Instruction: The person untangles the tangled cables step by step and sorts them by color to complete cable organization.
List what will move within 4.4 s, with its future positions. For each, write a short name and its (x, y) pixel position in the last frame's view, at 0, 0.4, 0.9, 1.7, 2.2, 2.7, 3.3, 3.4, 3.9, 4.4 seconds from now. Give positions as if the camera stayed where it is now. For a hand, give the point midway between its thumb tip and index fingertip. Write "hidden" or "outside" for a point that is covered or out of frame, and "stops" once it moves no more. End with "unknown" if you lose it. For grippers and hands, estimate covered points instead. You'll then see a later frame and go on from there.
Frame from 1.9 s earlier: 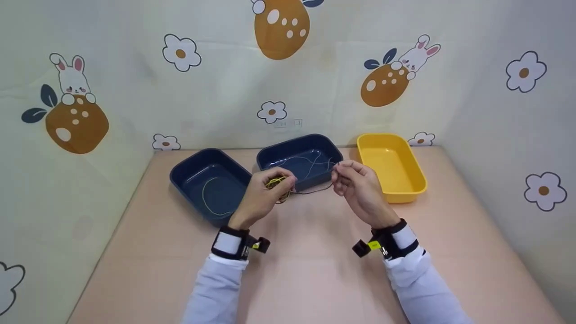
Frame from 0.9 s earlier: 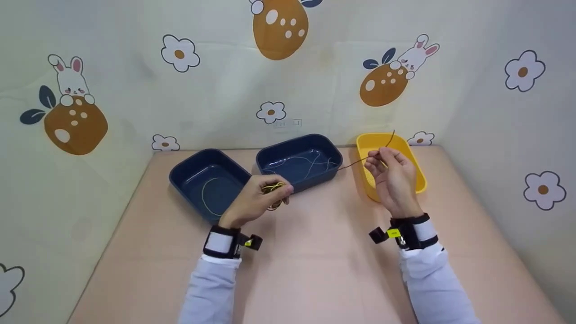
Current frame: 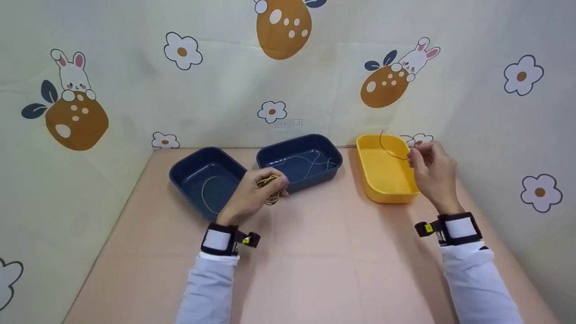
tangled cable bundle: (270, 188) (271, 185) (282, 188) (289, 180) (297, 186) (292, 186) (290, 187) (290, 187) (284, 185) (284, 186)
black cable: hidden hidden hidden hidden hidden (313, 186) (315, 192) (316, 192) (320, 185) (325, 182)
left hand: (283, 185) (283, 181) (284, 178) (283, 165) (294, 173) (303, 183) (303, 185) (302, 185) (298, 183) (295, 183)
right hand: (409, 152) (394, 174) (388, 175) (301, 199) (297, 198) (315, 187) (313, 190) (315, 189) (326, 180) (334, 172)

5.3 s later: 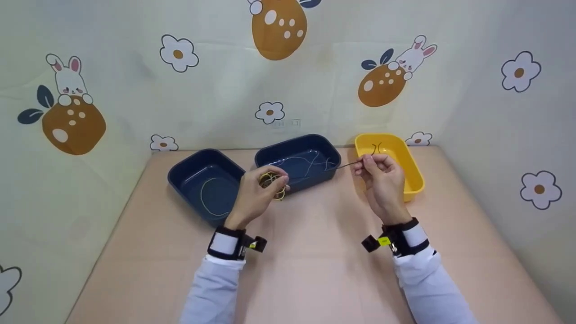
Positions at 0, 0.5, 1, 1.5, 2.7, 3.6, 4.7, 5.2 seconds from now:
tangled cable bundle: (274, 184) (270, 185) (265, 179) (265, 179) (279, 185) (296, 185) (296, 188) (298, 189)
black cable: (342, 167) (366, 166) (398, 156) (411, 159) (388, 186) (400, 179) stops
black cable: hidden hidden hidden hidden hidden hidden (314, 188) (322, 196)
left hand: (284, 181) (281, 181) (277, 174) (278, 176) (288, 179) (293, 170) (300, 176) (306, 185)
right hand: (362, 158) (397, 155) (428, 150) (434, 151) (384, 180) (312, 197) (316, 184) (332, 173)

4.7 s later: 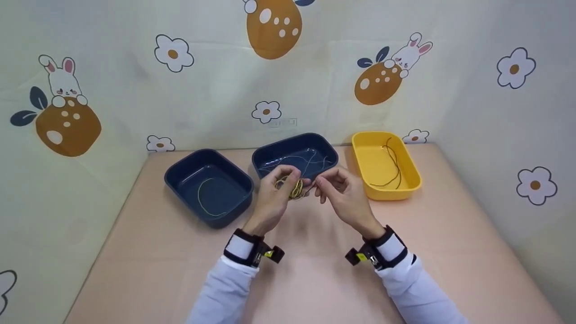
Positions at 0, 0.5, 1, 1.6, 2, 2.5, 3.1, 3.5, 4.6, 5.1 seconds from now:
tangled cable bundle: (293, 187) (295, 188) (286, 184) (266, 174) (260, 171) (247, 168) (260, 176) (274, 177) (293, 181) (299, 185)
black cable: (311, 187) (319, 195) (327, 183) (330, 172) (329, 168) (347, 148) (394, 146) (392, 154) (385, 162) (385, 162)
left hand: (297, 175) (303, 184) (293, 180) (272, 165) (265, 162) (251, 158) (260, 165) (273, 164) (290, 169) (297, 173)
right hand: (313, 183) (329, 172) (344, 163) (350, 161) (351, 161) (374, 153) (394, 160) (388, 171) (308, 191) (304, 196)

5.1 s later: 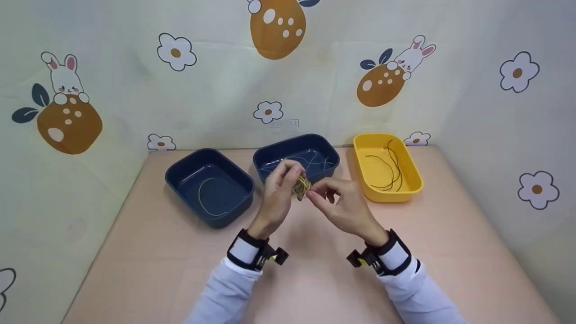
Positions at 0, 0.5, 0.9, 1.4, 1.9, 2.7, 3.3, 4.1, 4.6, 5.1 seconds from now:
tangled cable bundle: (301, 186) (293, 184) (295, 184) (295, 189) (294, 190) (290, 187) (292, 189) (285, 184) (274, 181) (268, 174)
left hand: (299, 173) (304, 178) (307, 181) (311, 182) (311, 186) (306, 185) (306, 188) (299, 184) (281, 171) (269, 164)
right hand: (305, 197) (315, 184) (320, 179) (326, 176) (327, 176) (327, 178) (325, 182) (325, 185) (343, 169) (353, 162)

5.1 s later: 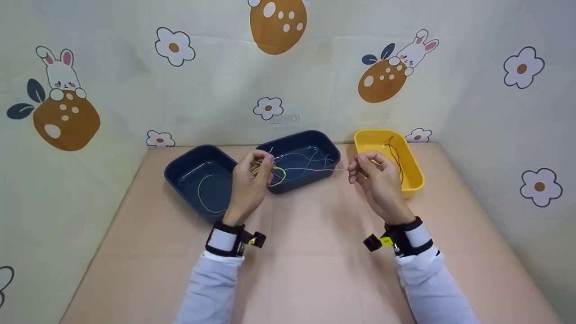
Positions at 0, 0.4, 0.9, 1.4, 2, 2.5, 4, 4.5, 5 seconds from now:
tangled cable bundle: (268, 171) (269, 170) (249, 167) (247, 166) (257, 168) (271, 172) (283, 181) (275, 177) (269, 181)
white cable: (315, 169) (316, 168) (334, 158) (312, 158) (305, 150) (311, 155) stops
left hand: (269, 161) (269, 160) (251, 153) (248, 152) (258, 156) (269, 160) (290, 173) (285, 171) (282, 180)
right hand: (354, 159) (360, 158) (366, 155) (331, 148) (289, 165) (286, 169) (303, 180) (305, 182) (329, 171)

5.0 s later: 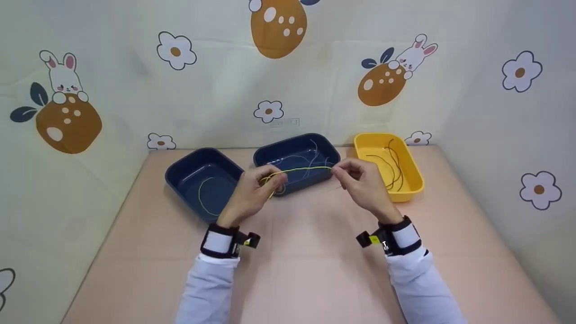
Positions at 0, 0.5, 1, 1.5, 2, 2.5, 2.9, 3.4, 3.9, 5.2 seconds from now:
tangled cable bundle: (269, 184) (268, 188) (248, 175) (245, 176) (241, 174) (218, 166) (203, 160) (207, 161) (224, 163) (267, 169)
yellow cable: (307, 168) (319, 160) (311, 169) (315, 166) (312, 152) (297, 150) (236, 167) (209, 171) (216, 188) (216, 188)
left hand: (283, 183) (280, 187) (261, 170) (258, 171) (252, 165) (215, 150) (194, 144) (200, 146) (223, 149) (257, 159)
right hand: (329, 174) (354, 159) (353, 183) (362, 181) (363, 168) (323, 168) (261, 173) (226, 194) (237, 192) (310, 198)

